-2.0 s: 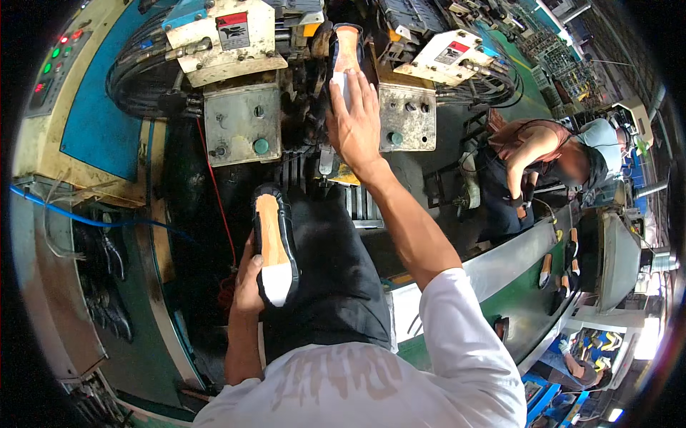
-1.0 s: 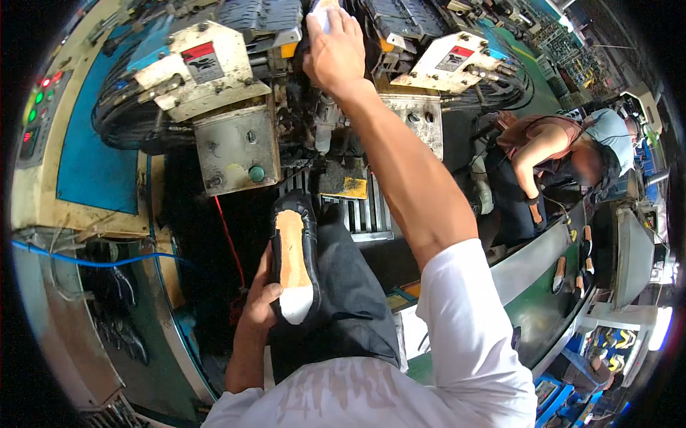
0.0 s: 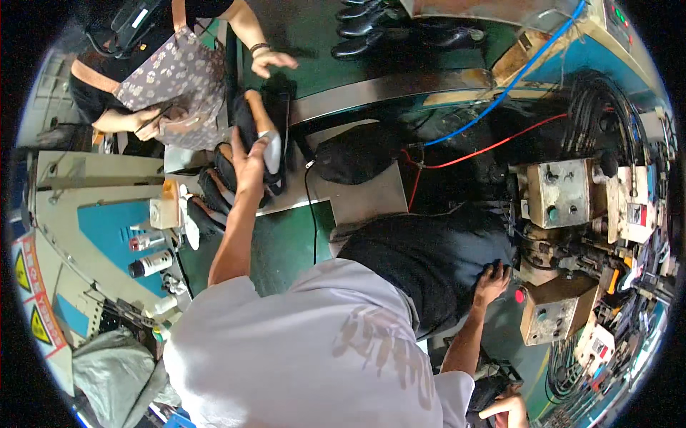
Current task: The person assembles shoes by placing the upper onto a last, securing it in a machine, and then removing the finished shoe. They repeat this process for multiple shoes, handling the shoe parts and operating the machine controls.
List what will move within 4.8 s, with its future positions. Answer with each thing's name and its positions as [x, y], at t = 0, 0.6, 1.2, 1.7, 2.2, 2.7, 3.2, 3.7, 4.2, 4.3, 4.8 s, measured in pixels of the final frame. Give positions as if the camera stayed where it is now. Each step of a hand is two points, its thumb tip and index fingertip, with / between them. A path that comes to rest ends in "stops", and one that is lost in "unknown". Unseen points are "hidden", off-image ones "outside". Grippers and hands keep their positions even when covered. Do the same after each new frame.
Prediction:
black shoe on last with tan and white insole: [611, 279] [611, 279] [611, 279] [611, 279] [611, 279] [611, 279] [611, 279] [611, 279] [598, 285] [601, 287] [533, 221]
black shoe on last with tan and white insole: [336, 419] [336, 419] [336, 419] [328, 415] [325, 398] [431, 382] [491, 315] [499, 320] [566, 361] [588, 350] [614, 300]
left hand: [262, 138]/[238, 128] [398, 143]/[399, 122] [459, 320]/[464, 325] [492, 219]/[495, 217] [475, 311]/[477, 311] [471, 380]/[483, 387] [509, 280]/[510, 277] [510, 280]/[510, 275] [606, 281]/[600, 281] [606, 285]/[600, 286] [538, 196]/[524, 218]
right hand: [490, 267]/[502, 260] [479, 265]/[491, 262] [302, 385]/[300, 394] [320, 404]/[322, 414] [325, 381]/[312, 396] [417, 368]/[419, 372] [430, 302]/[464, 299] [434, 309]/[465, 304] [517, 345]/[541, 348] [542, 335]/[565, 336] [581, 281]/[599, 284]

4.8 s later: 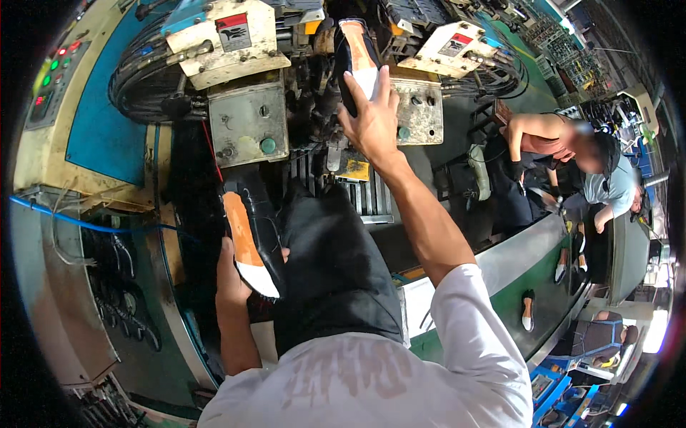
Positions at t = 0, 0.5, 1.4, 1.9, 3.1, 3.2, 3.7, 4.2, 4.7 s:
black shoe on last with tan and white insole: [251, 233] [279, 255] [285, 235] [205, 344] hidden hidden hidden hidden hidden
black shoe on last with tan and white insole: [358, 64] [348, 36] hidden hidden [351, 12] stops
left hand: [220, 238]/[257, 225] [255, 249]/[285, 244] [267, 230]/[277, 213] [196, 357]/[186, 347] [367, 269]/[376, 251] [392, 287]/[401, 273] [386, 289]/[391, 285] [389, 289]/[395, 283] [284, 189]/[290, 180]
right hand: [342, 108]/[347, 74] [324, 83]/[337, 48] [304, 86]/[316, 53] [330, 229]/[324, 217] [443, 292]/[452, 285] [452, 332]/[464, 329] [386, 368]/[387, 372] [451, 300]/[463, 291] [320, 236]/[327, 214]

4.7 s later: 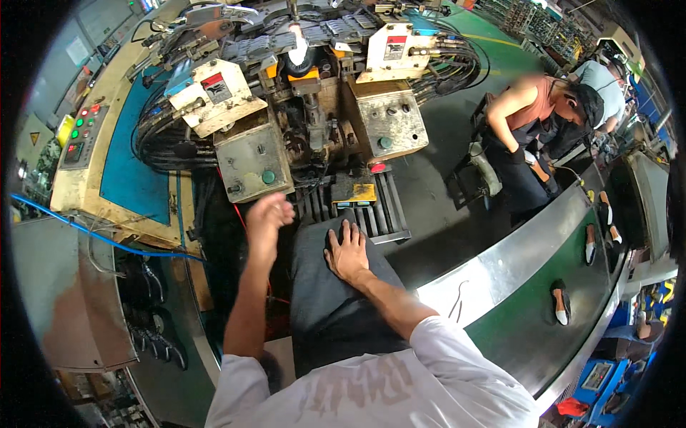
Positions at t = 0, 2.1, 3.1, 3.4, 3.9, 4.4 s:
black shoe on last with tan and white insole: [298, 49] outside hidden hidden hidden hidden
left hand: [278, 203]/[283, 196] outside [317, 280]/[309, 273] [389, 278]/[387, 272] [379, 273]/[383, 269] [378, 271]/[381, 266]
right hand: [327, 250]/[332, 229] [330, 226]/[329, 208] [413, 229]/[417, 217] [493, 300]/[497, 299] [432, 366]/[447, 376] [433, 364]/[446, 374]

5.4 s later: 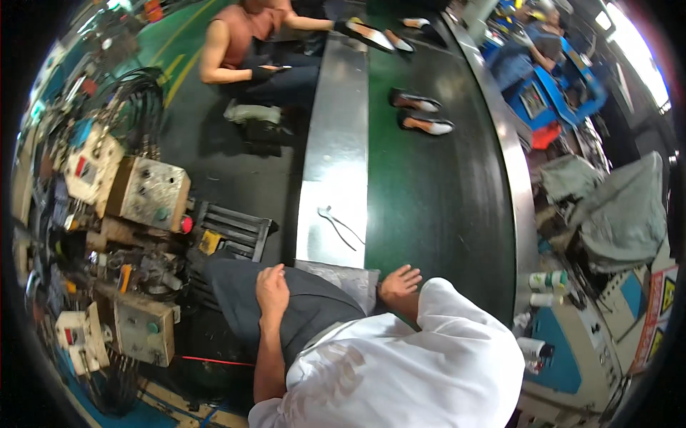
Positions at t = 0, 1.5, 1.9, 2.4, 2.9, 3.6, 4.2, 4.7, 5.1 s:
black shoe on last with tan and white insole: [426, 124] [432, 150] [368, 196] [238, 310] [237, 320] [234, 314] [147, 309] [89, 265] [92, 262]
left hand: [280, 274]/[282, 267] [247, 265]/[251, 258] [264, 227]/[264, 214] [195, 297]/[192, 291] [207, 313]/[204, 303] [206, 306]/[204, 298] [181, 323]/[172, 320] [213, 300]/[199, 295] [204, 276]/[196, 273]
right hand: [402, 275]/[409, 267] [427, 156]/[440, 139] [370, 208]/[383, 186] [264, 313]/[242, 276] [291, 317]/[263, 327] [288, 320]/[258, 327] [210, 314]/[177, 323] [118, 276]/[97, 273] [129, 276]/[100, 271]

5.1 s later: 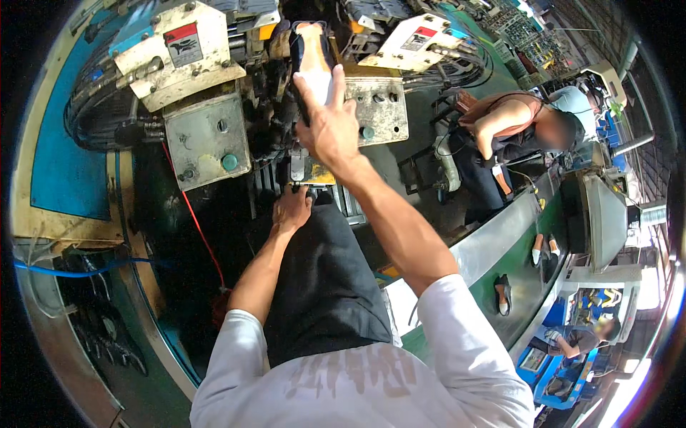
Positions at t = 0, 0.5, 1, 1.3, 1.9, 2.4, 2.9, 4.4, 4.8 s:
black shoe on last with tan and white insole: [313, 67] [309, 32] [297, 13] [299, 1] [304, 5] stops
black shoe on last with tan and white insole: [503, 294] [503, 294] [503, 294] [503, 294] [503, 294] [503, 294] [498, 295] [341, 296] [339, 285]
left hand: [309, 199]/[305, 186] [286, 198]/[281, 180] [288, 200]/[284, 182] [288, 200]/[286, 183] [292, 201]/[296, 189] [392, 297]/[401, 288] [387, 314]/[404, 296] [325, 249]/[326, 239] [314, 240]/[313, 233]
right hand: [305, 127]/[299, 80] [296, 79]/[297, 50] [281, 29]/[288, 6] [280, 21]/outside [423, 369]/[427, 367] [429, 350]/[436, 355] [494, 303]/[505, 293] [350, 260]/[340, 246] [334, 313]/[341, 278]

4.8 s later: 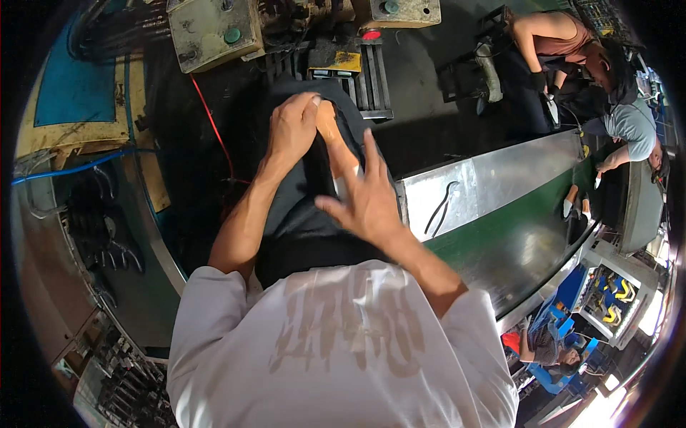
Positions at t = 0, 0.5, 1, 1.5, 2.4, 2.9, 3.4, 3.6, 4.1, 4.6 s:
black shoe on last with tan and white insole: outside outside outside outside [250, 40] [270, 31] [279, 68] [282, 83] [156, 185] [191, 327]
black shoe on last with tan and white insole: [338, 150] [361, 141] [427, 47] outside hidden hidden hidden hidden outside outside
left hand: [316, 100]/[318, 96] [340, 97]/[343, 88] outside outside [252, 70]/[236, 53] [271, 61]/[248, 43] [292, 105]/[258, 68] [291, 140]/[257, 79] [202, 195]/[143, 180] [189, 319]/[185, 333]
right hand: [331, 189]/[342, 142] [356, 199]/[349, 165] [407, 120]/[414, 72] outside outside outside [266, 51]/[288, 22] [289, 102]/[301, 30] [323, 123]/[323, 98] [317, 119]/[314, 101]

